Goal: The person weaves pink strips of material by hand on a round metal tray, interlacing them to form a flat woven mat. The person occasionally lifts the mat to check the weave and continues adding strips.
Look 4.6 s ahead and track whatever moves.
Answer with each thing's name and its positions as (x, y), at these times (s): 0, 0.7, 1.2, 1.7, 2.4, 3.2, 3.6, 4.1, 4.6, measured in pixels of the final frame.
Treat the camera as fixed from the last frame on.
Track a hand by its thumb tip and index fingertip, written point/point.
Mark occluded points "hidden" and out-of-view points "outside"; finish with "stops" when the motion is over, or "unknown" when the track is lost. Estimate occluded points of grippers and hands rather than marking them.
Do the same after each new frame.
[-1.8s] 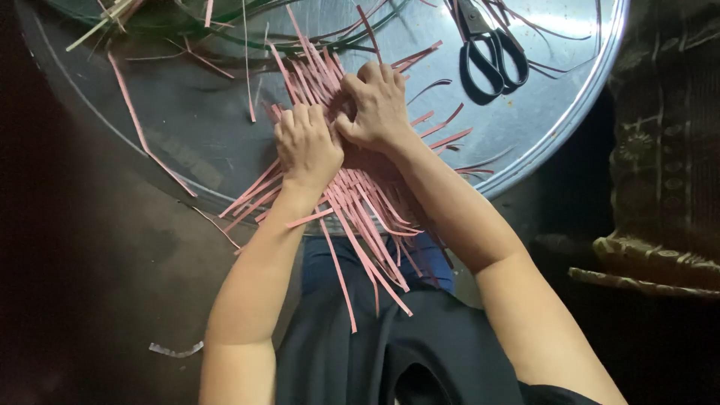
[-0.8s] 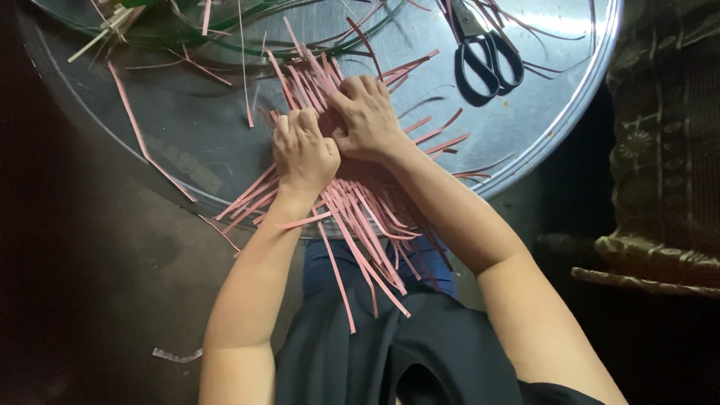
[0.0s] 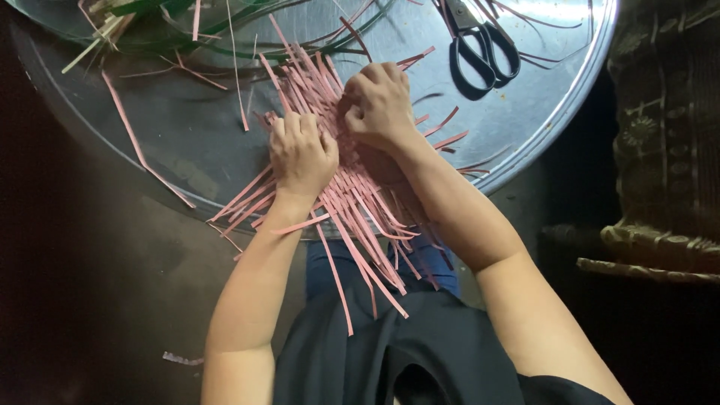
pink woven mat: (341, 155) (342, 155) (342, 154) (350, 154) (381, 151) (393, 145) (328, 148) (323, 134) (333, 144)
left hand: (323, 136)/(313, 127) (333, 128)/(316, 127) (326, 125)/(315, 131) (331, 170)/(320, 148) (349, 151)/(346, 138) (343, 130)/(333, 116) (285, 151)/(273, 132) (344, 131)/(319, 99) (348, 143)/(319, 108)
right hand: (354, 111)/(353, 95) (349, 113)/(351, 96) (349, 112)/(353, 98) (390, 59)/(395, 42) (440, 226)/(407, 195) (494, 158)/(466, 146) (415, 143)/(406, 142) (426, 140)/(401, 100) (345, 109)/(340, 80)

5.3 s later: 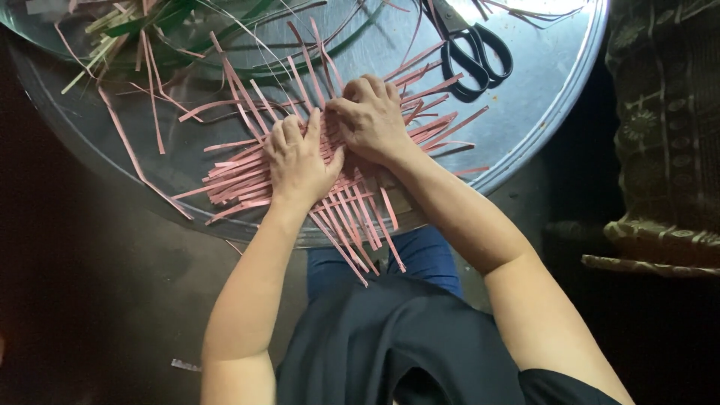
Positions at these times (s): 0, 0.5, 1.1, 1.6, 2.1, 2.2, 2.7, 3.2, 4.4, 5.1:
pink woven mat: (332, 152) (332, 152) (333, 150) (333, 151) (346, 162) (354, 162) (380, 152) (393, 158) (384, 161) (385, 158)
left hand: (342, 149)/(315, 108) (344, 151)/(317, 113) (347, 152)/(317, 114) (347, 151)/(320, 115) (352, 153)/(322, 120) (346, 156)/(323, 124) (362, 185)/(350, 170) (397, 181)/(398, 148) (396, 181)/(402, 148) (414, 168)/(426, 153)
right hand: (334, 118)/(330, 105) (343, 123)/(335, 97) (348, 129)/(355, 108) (348, 128)/(348, 111) (371, 225)/(384, 170) (391, 215)/(401, 166) (452, 158)/(464, 130) (440, 182)/(451, 156) (419, 202)/(429, 167) (422, 203)/(429, 173)

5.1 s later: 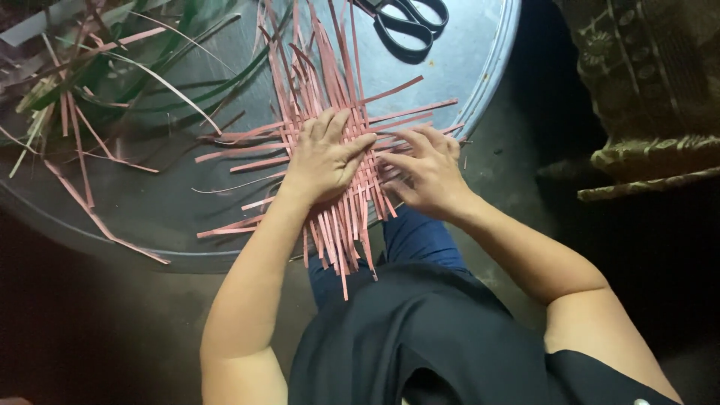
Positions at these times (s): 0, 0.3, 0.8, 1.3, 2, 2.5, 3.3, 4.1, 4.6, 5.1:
pink woven mat: (334, 154) (334, 152) (334, 152) (327, 154) (328, 154) (326, 154) (319, 158) stops
left hand: (364, 156)/(373, 138) (364, 156)/(373, 138) (360, 158)/(365, 139) (321, 141)/(321, 125) (315, 129)/(298, 121) (315, 129)/(297, 130) (307, 140)/(292, 127) (308, 138)/(287, 120) (303, 129)/(298, 125) (304, 129)/(299, 131)
right hand: (382, 188)/(380, 157) (368, 190)/(369, 167) (364, 134)/(359, 128) (345, 128)/(336, 108) (341, 122)/(343, 111) (337, 125)/(332, 110) (330, 124)/(329, 117) (331, 124)/(331, 119) (315, 133)/(310, 116) (314, 131)/(312, 123)

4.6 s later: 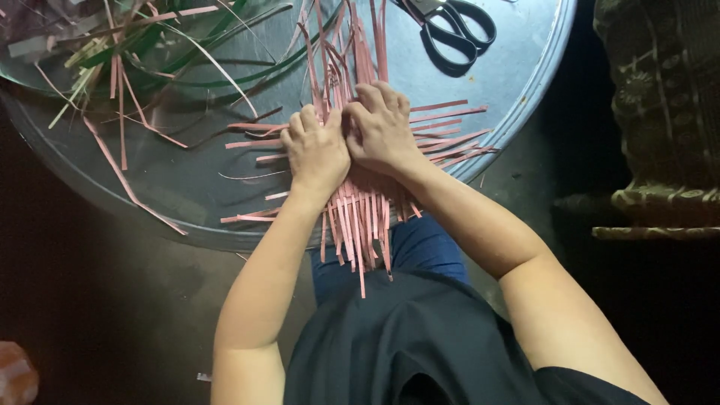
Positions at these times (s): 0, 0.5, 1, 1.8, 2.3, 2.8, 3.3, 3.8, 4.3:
long thin pink strip: (210, 58) (210, 58) (210, 58) (210, 58) (210, 58) (220, 64) (214, 48) (318, 94) (370, 124)
left hand: (339, 126)/(335, 121) (340, 126)/(335, 126) (341, 129)/(336, 126) (331, 122)/(316, 114) (236, 68)/(225, 103) (229, 60)/(215, 90) (186, 37)/(181, 42) (280, 112)/(309, 93) (295, 116)/(317, 119)
right hand: (350, 131)/(348, 114) (349, 128)/(348, 121) (368, 129)/(380, 123) (375, 127)/(381, 119) (378, 136)/(381, 134) (377, 134)/(379, 130) (378, 133)/(380, 127) (383, 155)/(387, 135) (410, 127)/(405, 115)

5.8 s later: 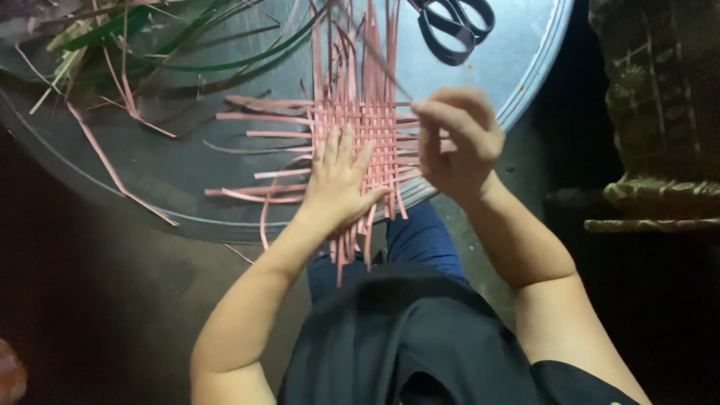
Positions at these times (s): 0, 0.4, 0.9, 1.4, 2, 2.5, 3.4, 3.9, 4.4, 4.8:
pink woven mat: (353, 146) (335, 133) (316, 142) (274, 155) (298, 152) (296, 150) (304, 150) stops
long thin pink strip: (407, 99) (517, 39) (481, 71) (481, 71) (481, 71) (481, 71) (481, 71) (481, 71) (481, 71) (495, 70)
left hand: (393, 193)/(372, 143) (364, 179)/(336, 135) (354, 210)/(351, 168) (274, 216)/(269, 189) (301, 139)/(285, 108) (306, 136)/(283, 106) (315, 134)/(291, 107) (315, 138)/(291, 108) (309, 133)/(305, 107) (311, 133)/(305, 102)
right hand: (425, 109)/(412, 106) outside (314, 86)/(300, 85) (290, 150)/(279, 94) (325, 114)/(307, 88) (313, 108)/(306, 94) (315, 110)/(317, 101) (317, 116)/(314, 91) (408, 16)/(414, 24) (429, 15)/outside

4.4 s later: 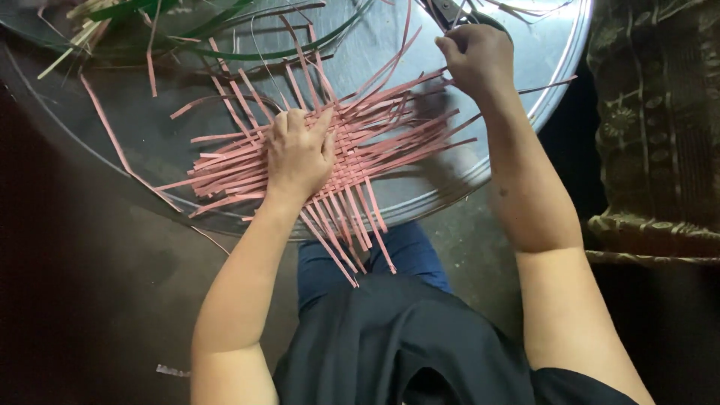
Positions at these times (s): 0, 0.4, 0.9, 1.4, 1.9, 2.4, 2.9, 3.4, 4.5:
long thin pink strip: (520, 91) (516, 97) (435, 43) (373, 89) (387, 67) (376, 89) (373, 79) (330, 93) (342, 99)
left hand: (330, 135)/(329, 109) (332, 135)/(330, 104) (326, 91)/(329, 97) (346, 93)/(321, 80) (318, 101)/(320, 97) (318, 91)/(325, 91) (334, 90)/(327, 94) (328, 100)/(329, 112) (336, 123)/(321, 109)
right hand: (439, 36)/(443, 44) (456, 37)/(452, 19) (424, 42)/(422, 37) (360, 103)/(365, 108) (356, 83)/(340, 74) (366, 96)/(345, 97) (362, 71)/(365, 76) (336, 94)/(329, 92) (341, 89)/(327, 81)

